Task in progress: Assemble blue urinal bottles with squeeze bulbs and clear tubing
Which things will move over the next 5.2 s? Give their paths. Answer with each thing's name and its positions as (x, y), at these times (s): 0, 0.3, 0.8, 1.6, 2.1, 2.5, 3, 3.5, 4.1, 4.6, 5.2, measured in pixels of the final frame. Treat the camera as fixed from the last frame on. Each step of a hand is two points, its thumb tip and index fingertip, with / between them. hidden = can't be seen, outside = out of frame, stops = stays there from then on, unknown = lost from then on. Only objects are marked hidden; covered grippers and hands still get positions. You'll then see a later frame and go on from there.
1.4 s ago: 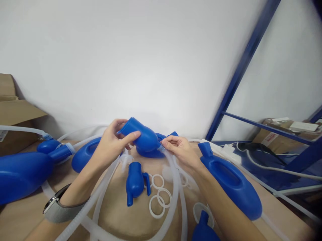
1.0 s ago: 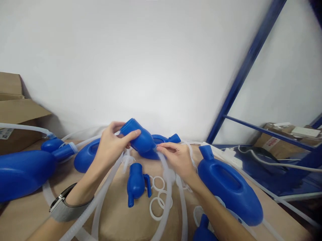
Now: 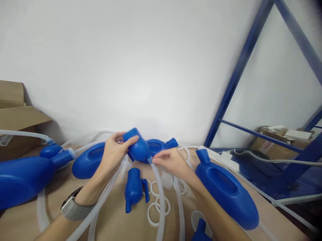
blue bulb funnel with hook: (138, 147) (135, 144) (142, 144) (148, 146) (151, 174) stops
clear corrugated tube: (162, 214) (164, 214) (166, 213) (151, 222) (133, 228) stops
large blue urinal bottle: (23, 179) (23, 179) (23, 179) (23, 179) (23, 179) (23, 179) (6, 174) (52, 141) (129, 148) (139, 159) (142, 157)
blue bulb funnel with hook: (50, 151) (50, 151) (50, 151) (50, 151) (50, 151) (50, 151) (61, 130) (72, 110) (132, 121) (142, 130) (141, 130)
clear corrugated tube with cap: (23, 133) (23, 133) (23, 133) (23, 133) (23, 133) (23, 133) (3, 124) (9, 105) (63, 117) (75, 131) (68, 133)
left hand: (139, 135)/(129, 134) (134, 132)/(124, 137) (139, 135)/(131, 128) (144, 139)/(136, 133) (143, 150)/(145, 145) (84, 145)/(66, 153) (75, 146)/(73, 144) (95, 119)/(90, 117) (124, 130)/(118, 121) (130, 133)/(128, 124) (129, 132)/(123, 122)
right hand: (150, 160)/(151, 161) (151, 164)/(150, 161) (149, 153)/(149, 142) (164, 154)/(167, 151) (164, 149)/(169, 136) (115, 154)/(115, 141) (104, 160)/(104, 151) (116, 136)/(106, 119) (143, 139)/(146, 125) (154, 148)/(161, 136) (154, 148)/(160, 137)

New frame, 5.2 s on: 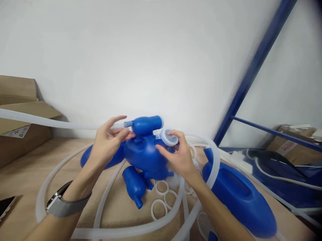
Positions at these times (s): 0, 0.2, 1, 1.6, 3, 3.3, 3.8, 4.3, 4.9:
large blue urinal bottle: (145, 154) (146, 152) (145, 148) (145, 148) (143, 147) (141, 151) (139, 153) (142, 156) (150, 157)
blue bulb funnel with hook: (145, 125) (145, 124) (143, 126) (143, 124) (143, 122) (141, 123) (145, 123) (144, 137) (149, 134)
clear corrugated tube with cap: (60, 125) (58, 120) (222, 171) (217, 170) (214, 170) (215, 171) (211, 171) (210, 171) (217, 183)
clear round lid: hidden hidden (158, 118) (155, 114) (157, 111) (158, 115) (162, 115) (165, 136) (170, 131)
white plastic ring: hidden hidden hidden hidden hidden hidden hidden (163, 136) (168, 131)
left hand: (132, 128)/(128, 117) (129, 129)/(127, 119) (131, 136)/(131, 123) (139, 133)/(134, 121) (138, 130)/(134, 120) (133, 131)/(132, 118) (136, 128)/(133, 121) (133, 127)/(136, 125) (137, 127)/(141, 127)
right hand: (159, 145)/(166, 134) (160, 145)/(165, 135) (155, 153)/(153, 145) (156, 151)/(156, 146) (156, 151)/(156, 146) (156, 149)/(161, 141) (154, 153)/(159, 146) (162, 140)/(166, 130) (162, 138)/(160, 138)

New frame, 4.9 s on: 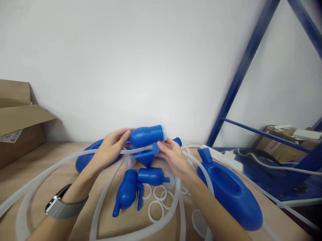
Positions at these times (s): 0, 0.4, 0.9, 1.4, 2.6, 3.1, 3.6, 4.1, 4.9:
large blue urinal bottle: (146, 158) (142, 157) (143, 153) (144, 148) (144, 148) (144, 148) (144, 148) (144, 148) (148, 151)
blue bulb funnel with hook: (145, 136) (143, 141) (148, 146) (156, 165) (142, 181) (143, 189) (121, 191) (102, 193) (118, 183)
clear corrugated tube with cap: (208, 179) (209, 182) (210, 207) (219, 198) stops
clear round lid: (165, 133) (163, 145) (172, 148) (173, 157) hidden (147, 210) stops
white plastic ring: (163, 133) (161, 145) (167, 147) hidden (153, 175) (157, 184) (163, 185) (163, 191) (163, 191)
left hand: (134, 129)/(138, 130) (142, 150)/(137, 131) (146, 158)/(142, 136) (156, 174)/(156, 153) (141, 185)/(139, 166) (137, 197)/(141, 172) unknown
right hand: (157, 140)/(156, 139) (148, 152)/(150, 144) (170, 163)/(153, 155) (165, 155)/(163, 148) (155, 200)/(154, 163) (157, 201)/(162, 202) (160, 202)/(167, 200) (174, 166)/(171, 152) (161, 153)/(165, 142)

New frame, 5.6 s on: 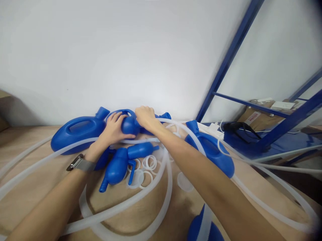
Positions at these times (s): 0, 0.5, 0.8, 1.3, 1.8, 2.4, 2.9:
clear corrugated tube with cap: (200, 147) (190, 145) (191, 146) (185, 147) (196, 206) (204, 158) (204, 158)
left hand: (134, 136)/(128, 117) (128, 136)/(123, 120) (130, 135)/(123, 120) (126, 138)/(124, 123) (125, 137)/(123, 120) stops
right hand: (137, 115)/(136, 114) (132, 121)/(131, 118) (133, 118)/(128, 119) (128, 109)/(127, 110) (145, 111)/(141, 111) (135, 130)/(139, 127) (135, 127)/(138, 129)

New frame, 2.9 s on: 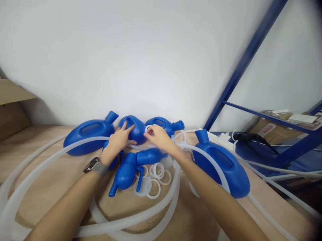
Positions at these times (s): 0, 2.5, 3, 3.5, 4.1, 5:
white plastic ring: (149, 131) (174, 182) stops
blue bulb funnel with hook: hidden hidden hidden (205, 182) (193, 172) (199, 190)
white plastic ring: (153, 189) (153, 189) (153, 189) (154, 189) (163, 170) (167, 169)
left hand: (136, 141)/(134, 125) (104, 221)/(129, 207) unknown

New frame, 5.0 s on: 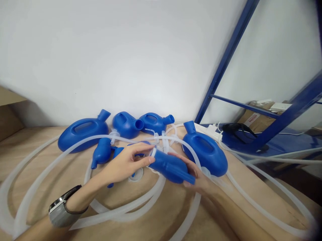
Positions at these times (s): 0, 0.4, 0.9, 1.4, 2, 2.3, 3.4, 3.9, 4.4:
blue bulb funnel with hook: (118, 153) (118, 153) (118, 153) (118, 153) (118, 153) (118, 153) (118, 153) (116, 153) (112, 157)
blue bulb funnel with hook: (172, 168) (172, 169) (175, 177) (175, 180) (176, 181) (177, 179) (165, 204) (187, 148) (187, 147)
white plastic ring: (152, 157) (152, 161) (157, 172) (159, 176) (160, 178) (161, 176) (139, 194) (174, 135) (174, 136)
left hand: (154, 159)/(156, 148) (154, 171)/(157, 152) (160, 185)/(164, 162) (158, 188)/(172, 163) (160, 192)/(169, 162) (160, 190)/(166, 161) (148, 150)/(161, 154) (143, 160)/(146, 152) (131, 179)/(141, 167)
right hand: (179, 181)/(167, 153) (174, 184)/(169, 155) (180, 183)/(168, 171) (180, 174)/(168, 171) (175, 161)/(168, 180) (176, 160)/(171, 175) (161, 226)/(161, 182) (192, 149)/(193, 142) (194, 145)/(190, 141)

